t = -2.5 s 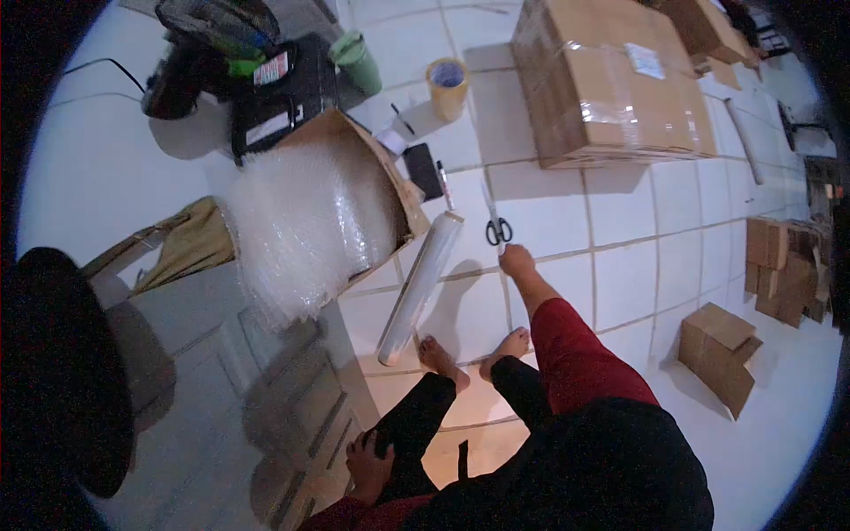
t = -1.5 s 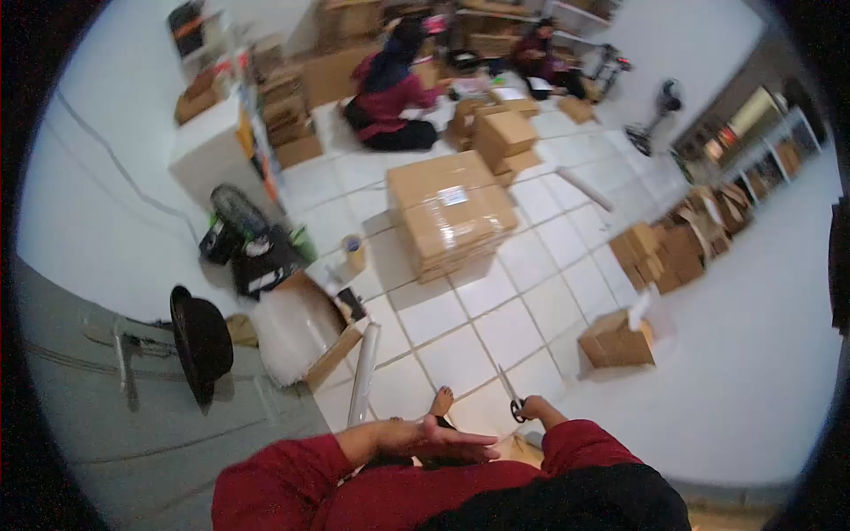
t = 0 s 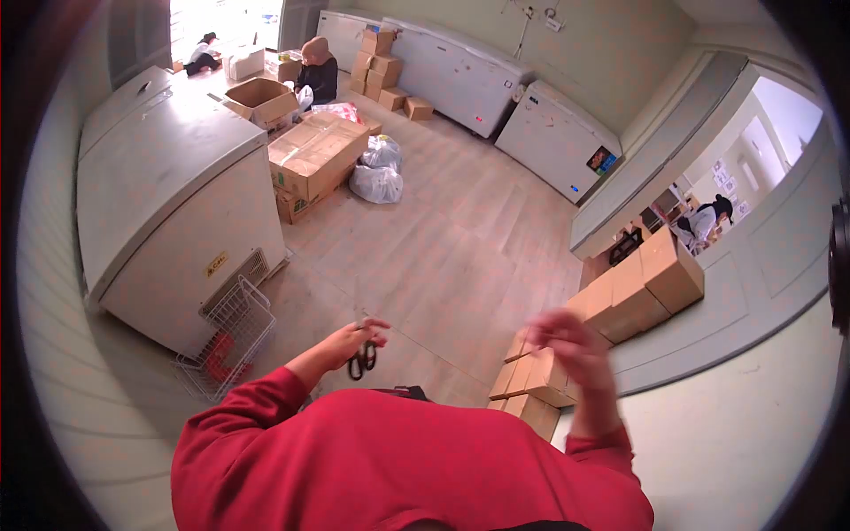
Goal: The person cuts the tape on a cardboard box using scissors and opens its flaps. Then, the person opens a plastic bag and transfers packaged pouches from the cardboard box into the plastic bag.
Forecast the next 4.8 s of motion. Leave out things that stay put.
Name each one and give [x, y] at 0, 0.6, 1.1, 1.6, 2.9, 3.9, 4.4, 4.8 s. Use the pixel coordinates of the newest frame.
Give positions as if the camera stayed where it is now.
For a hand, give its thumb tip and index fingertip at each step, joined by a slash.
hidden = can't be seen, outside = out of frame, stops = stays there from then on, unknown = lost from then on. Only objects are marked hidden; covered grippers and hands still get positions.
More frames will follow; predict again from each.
black-handled scissors: [363, 348] [421, 183] [424, 169] [425, 162] [425, 150] [367, 120] [338, 133] [332, 134]
tied plastic bag with yellow label: [376, 183] [376, 183] [376, 183] [376, 183] [397, 174] [385, 118] stops
left hand: [377, 331]/[389, 332] [422, 173]/[417, 176] [364, 198]/[359, 202] [374, 169]/[373, 173] [338, 163]/[333, 150] [335, 156]/[330, 148] [318, 139]/[316, 140] [319, 137]/[318, 137]
right hand: [554, 352]/[540, 336] [427, 194]/[425, 195] [437, 204]/[442, 205] [423, 161]/[429, 165] [419, 155]/[421, 159] [371, 117]/[365, 128] [338, 128]/[342, 142] [329, 128]/[334, 141]

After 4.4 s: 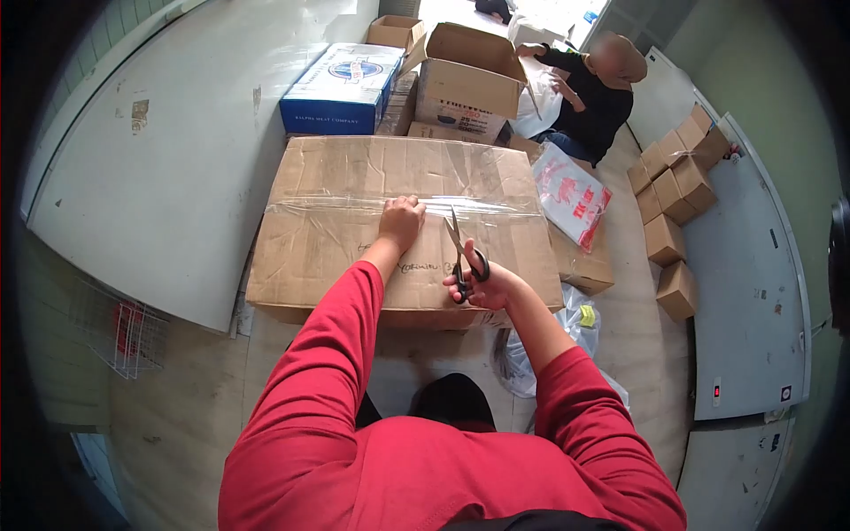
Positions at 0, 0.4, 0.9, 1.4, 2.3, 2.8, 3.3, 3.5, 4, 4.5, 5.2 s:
black-handled scissors: [462, 252] [452, 235] [489, 211] [516, 261] [416, 305] [382, 293] [304, 328] [338, 311] [566, 327] [554, 234] [478, 269]
strip of clear packing tape: [365, 204] [379, 205] [359, 196] [304, 196] [335, 209] [336, 209] [342, 160] [284, 170] stops
left hand: [424, 214]/[420, 211] [426, 211]/[423, 209] [356, 185]/[356, 184] [276, 178]/[277, 180] [349, 268]/[350, 265] [347, 262]/[347, 262] [319, 178]/[319, 171] [247, 190]/[243, 175] [314, 231]/[318, 219] [461, 197]/[451, 203] [480, 189]/[474, 193]
right hand: [474, 240]/[451, 285] [455, 214]/[442, 258] [498, 208]/[470, 238] [511, 287]/[535, 277] [421, 335]/[449, 319] [389, 325]/[417, 296] [323, 354]/[346, 321] [357, 345]/[375, 318] [544, 335]/[563, 331] [560, 242]/[551, 266] [497, 268]/[452, 297]

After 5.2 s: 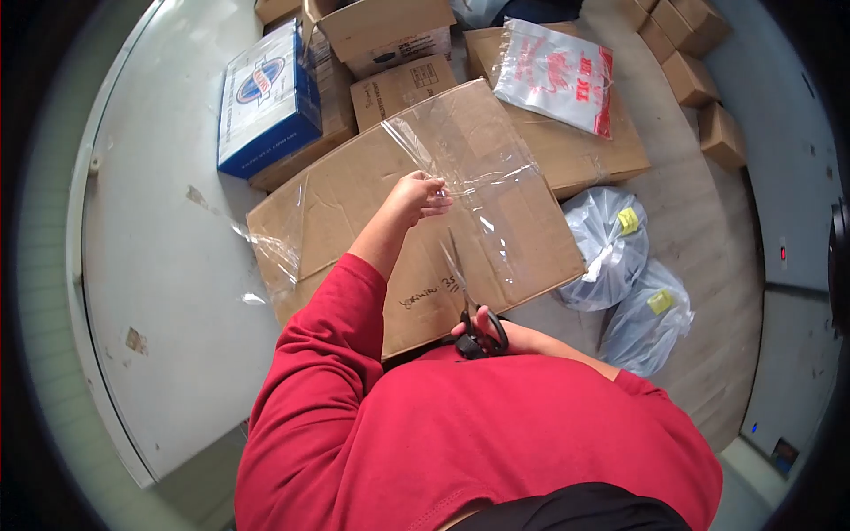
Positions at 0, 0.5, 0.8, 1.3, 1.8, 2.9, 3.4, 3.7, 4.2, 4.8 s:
black-handled scissors: [469, 303] [442, 257] [497, 212] [537, 217] [534, 254] [489, 181] [487, 179] [491, 180] [512, 184] [284, 205]
large cardboard box with handwriting: [414, 219] [414, 219] [414, 219] [414, 219] [414, 219] [414, 219] [403, 226] [407, 233] [406, 225] [400, 230]
strip of clear packing tape: [266, 250] [266, 250] [266, 250] [266, 250] [266, 250] [266, 250] [266, 250] [266, 250] [269, 208] [231, 232]
left hand: [441, 179]/[438, 183] [437, 185]/[437, 186] [433, 171]/[432, 170] [444, 111]/[446, 115] [443, 173]/[439, 178] [329, 126]/[338, 130] [320, 222]/[318, 202] [272, 217]/[271, 199] [255, 218]/[253, 219] [255, 223]/[250, 224]
right hand: [483, 311]/[456, 333] [435, 246]/[414, 264] [491, 194]/[468, 213] [504, 221]/[528, 214] [552, 248]/[528, 292] [488, 195]/[515, 183] [484, 198]/[512, 185] [487, 196]/[514, 185] [501, 201]/[527, 185] [302, 228]/[301, 176]

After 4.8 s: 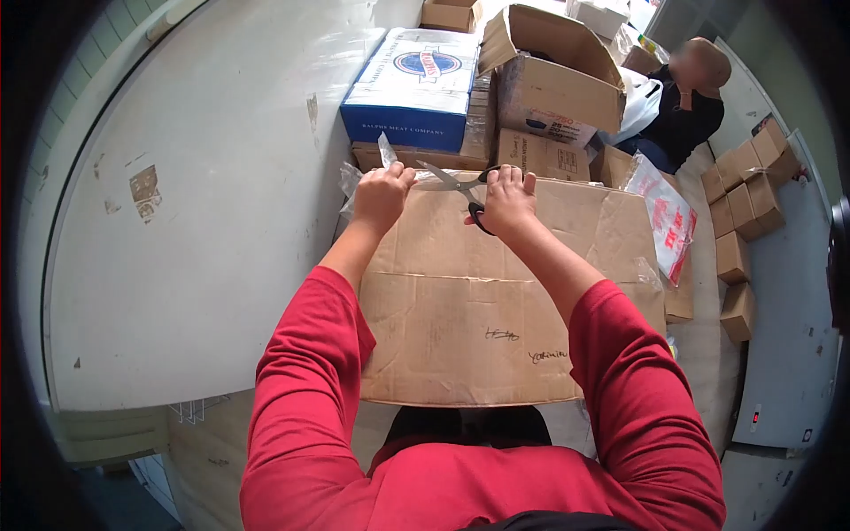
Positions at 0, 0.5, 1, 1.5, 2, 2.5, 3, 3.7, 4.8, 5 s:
black-handled scissors: [462, 187] [442, 184] [694, 369] [568, 472] [575, 442] stops
large cardboard box with handwriting: [498, 281] [498, 281] [498, 281] [498, 281] [552, 314] [533, 372] [516, 308] [506, 315] [516, 272] [530, 276]
strip of clear packing tape: [365, 170] [318, 237] [324, 354] hidden hidden hidden hidden hidden hidden hidden
left hand: [414, 181]/[407, 178] [288, 198]/[290, 199] [313, 358]/[316, 364] [470, 307]/[450, 273] [514, 354]/[463, 339] [458, 525]/[462, 492] [436, 415]/[450, 398] [459, 432]/[475, 408] [506, 358]/[489, 349] [513, 358]/[497, 351]
right hand: [466, 224]/[497, 174] [452, 209]/[475, 194] [676, 368]/[681, 363] [559, 472]/[558, 480] [629, 415]/[629, 412] [676, 472]/[685, 447] [593, 405]/[614, 380] [551, 298]/[550, 276] [536, 222]/[540, 202] [542, 307]/[552, 303]

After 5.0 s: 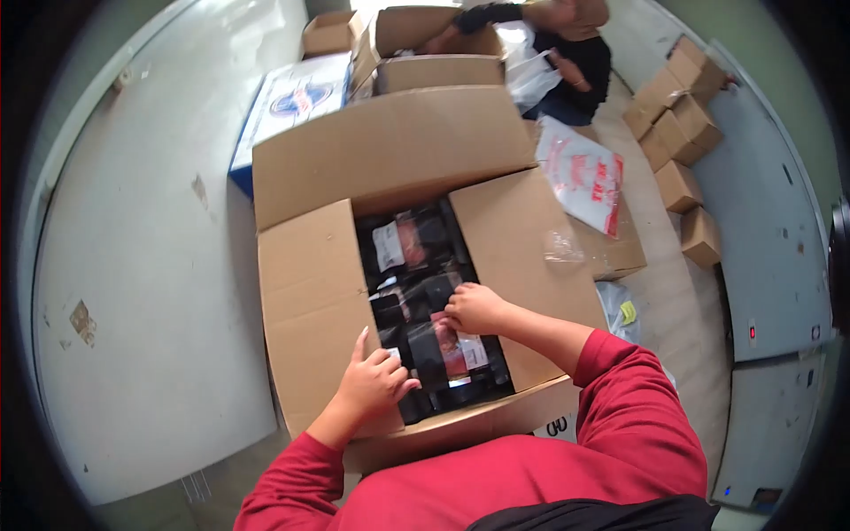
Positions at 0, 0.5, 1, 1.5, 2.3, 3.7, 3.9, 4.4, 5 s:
large cardboard box with handwriting: [422, 292] [447, 373] [471, 363] [465, 348] [647, 407] [533, 213] [527, 215] [516, 231] [496, 244]
red-printed pack of plastic bags: [580, 175] [580, 175] [580, 175] [580, 175] [580, 175] [569, 180] [582, 224] [585, 244] [585, 243]
left hand: [413, 385]/[395, 381] [220, 422]/[201, 400] [260, 408]/[225, 388] [224, 407]/[199, 401] [420, 301]/[415, 270] [586, 228]/[574, 230] stops
right hand: [443, 320]/[456, 312] [512, 311]/[517, 283] [594, 313]/[627, 286] [593, 317]/[592, 313] [704, 456]/[703, 457] [590, 223]/[589, 223] [588, 239]/[587, 240] [598, 255]/[605, 255] [601, 260]/[606, 256]

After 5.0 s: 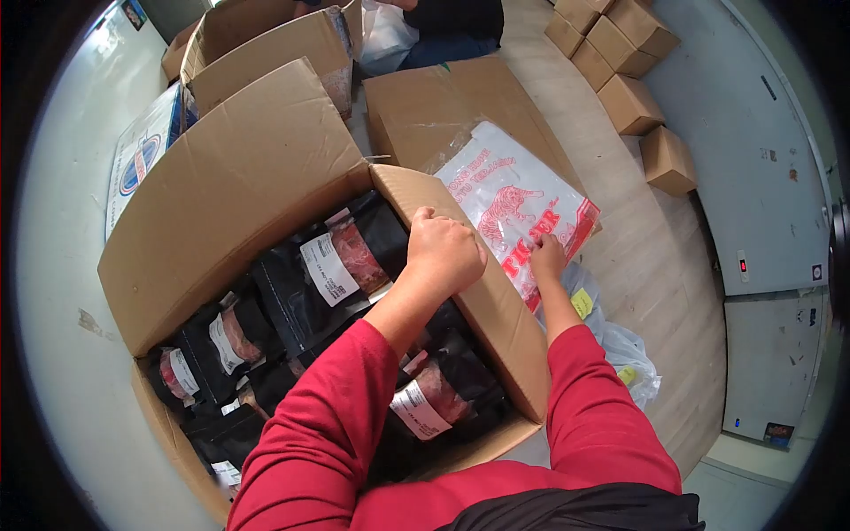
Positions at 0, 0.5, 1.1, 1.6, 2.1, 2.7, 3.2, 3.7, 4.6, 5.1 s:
large cardboard box with handwriting: [325, 325] [324, 327] [315, 338] [317, 339] [294, 364] stops
red-printed pack of plastic bags: [515, 210] [516, 192] [556, 184] [554, 164] [556, 208] stops
white plastic bag: hidden [528, 179] [574, 95] [653, 16] hidden outside outside hidden outside outside
left hand: [473, 246]/[455, 252] [473, 250]/[456, 251] [472, 252]/[454, 251] [472, 254]/[454, 251] [471, 288]/[454, 239] unknown
right hand: [533, 246]/[539, 239] [571, 190]/[571, 192] [639, 80]/[630, 77] [690, 30]/[677, 14] unknown

